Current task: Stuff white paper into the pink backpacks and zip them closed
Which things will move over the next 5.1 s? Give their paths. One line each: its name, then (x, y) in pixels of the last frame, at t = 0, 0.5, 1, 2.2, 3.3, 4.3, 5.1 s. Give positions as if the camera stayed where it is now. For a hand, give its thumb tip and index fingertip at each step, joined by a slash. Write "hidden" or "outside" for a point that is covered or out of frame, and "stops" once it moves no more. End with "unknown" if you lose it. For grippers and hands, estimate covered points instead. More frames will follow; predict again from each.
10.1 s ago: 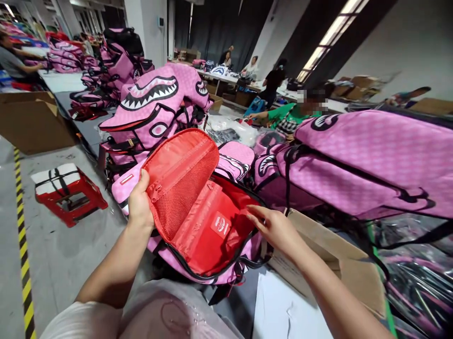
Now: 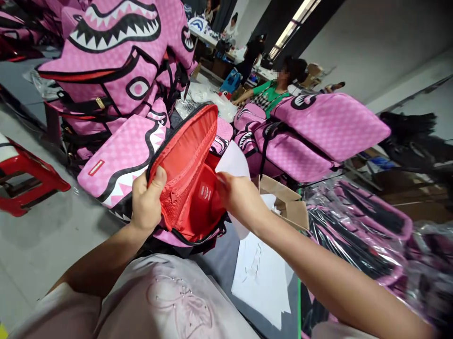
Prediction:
pink shark-mouth backpack with red lining: (163, 179) (140, 174) (140, 170) (133, 167) (140, 167) (144, 166) (167, 186)
white paper sheet: (236, 179) (221, 200) (232, 207) (233, 209) (231, 213) (216, 195) (214, 198)
left hand: (162, 166)/(169, 173) (146, 164)/(157, 173) (148, 166)/(159, 171) (144, 169)/(152, 181) (144, 168)/(156, 168) (143, 163)/(153, 175) (167, 184)/(154, 182)
right hand: (221, 182)/(218, 187) (203, 175)/(200, 176) (204, 223)/(202, 187) (213, 202)/(211, 199) (198, 216)/(195, 184) (185, 216)/(183, 187) (228, 187)/(227, 190)

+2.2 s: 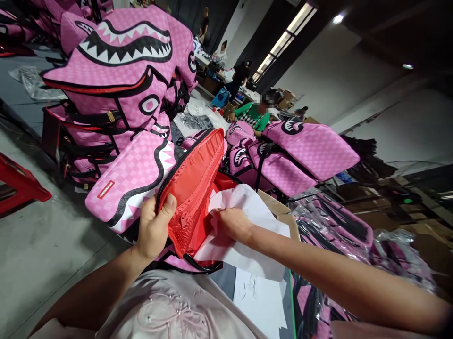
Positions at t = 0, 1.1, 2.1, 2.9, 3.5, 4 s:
pink shark-mouth backpack with red lining: (159, 193) (166, 193) (172, 193) (183, 208) (199, 209) (204, 210)
white paper sheet: (242, 229) (239, 232) (224, 213) (225, 218) (241, 222) (232, 211)
left hand: (172, 196)/(178, 207) (173, 195)/(181, 192) (174, 191)/(179, 200) (186, 207)/(171, 204) (246, 257)/(235, 226) (244, 211)/(237, 218)
right hand: (222, 221)/(219, 217) (206, 235)/(201, 200) (194, 236)/(190, 203) (239, 207)/(236, 209) (252, 223)/(248, 217) (224, 226)/(225, 224)

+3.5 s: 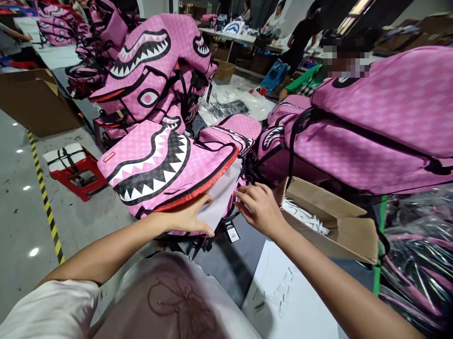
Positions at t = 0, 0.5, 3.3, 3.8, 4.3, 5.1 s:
pink shark-mouth backpack with red lining: (173, 179) (175, 179) (179, 184) (177, 187) (176, 186) (164, 187)
white paper sheet: (221, 198) (207, 184) hidden hidden (202, 201) hidden
left hand: (215, 230)/(215, 201) (203, 177)/(206, 188) unknown
right hand: (237, 200)/(233, 194) (202, 200)/(211, 201) (206, 220)/(210, 226) (205, 219)/(212, 221) (211, 214)/(216, 219) (178, 208)/(178, 201)

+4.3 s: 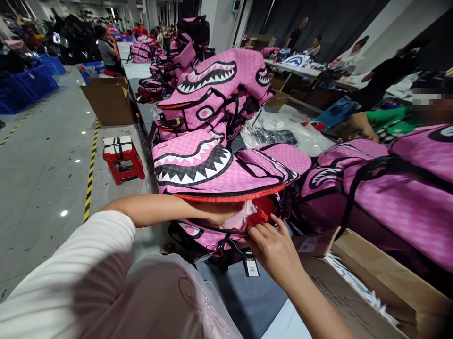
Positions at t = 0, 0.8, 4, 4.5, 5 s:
pink shark-mouth backpack with red lining: (216, 193) (206, 191) (178, 159) (191, 171) (214, 191)
left hand: (231, 222)/(242, 214) (185, 200)/(179, 202) unknown
right hand: (246, 231)/(249, 239) (218, 213)/(218, 207) (171, 169)/(171, 159) unknown

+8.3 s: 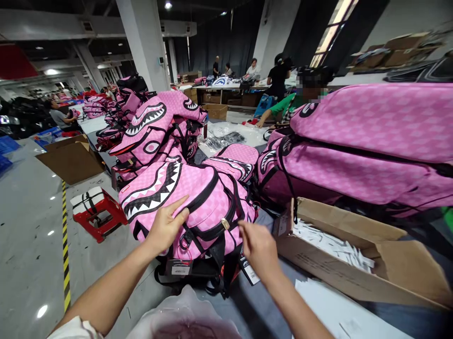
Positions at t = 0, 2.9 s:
pink shark-mouth backpack with red lining: (188, 209) (205, 217)

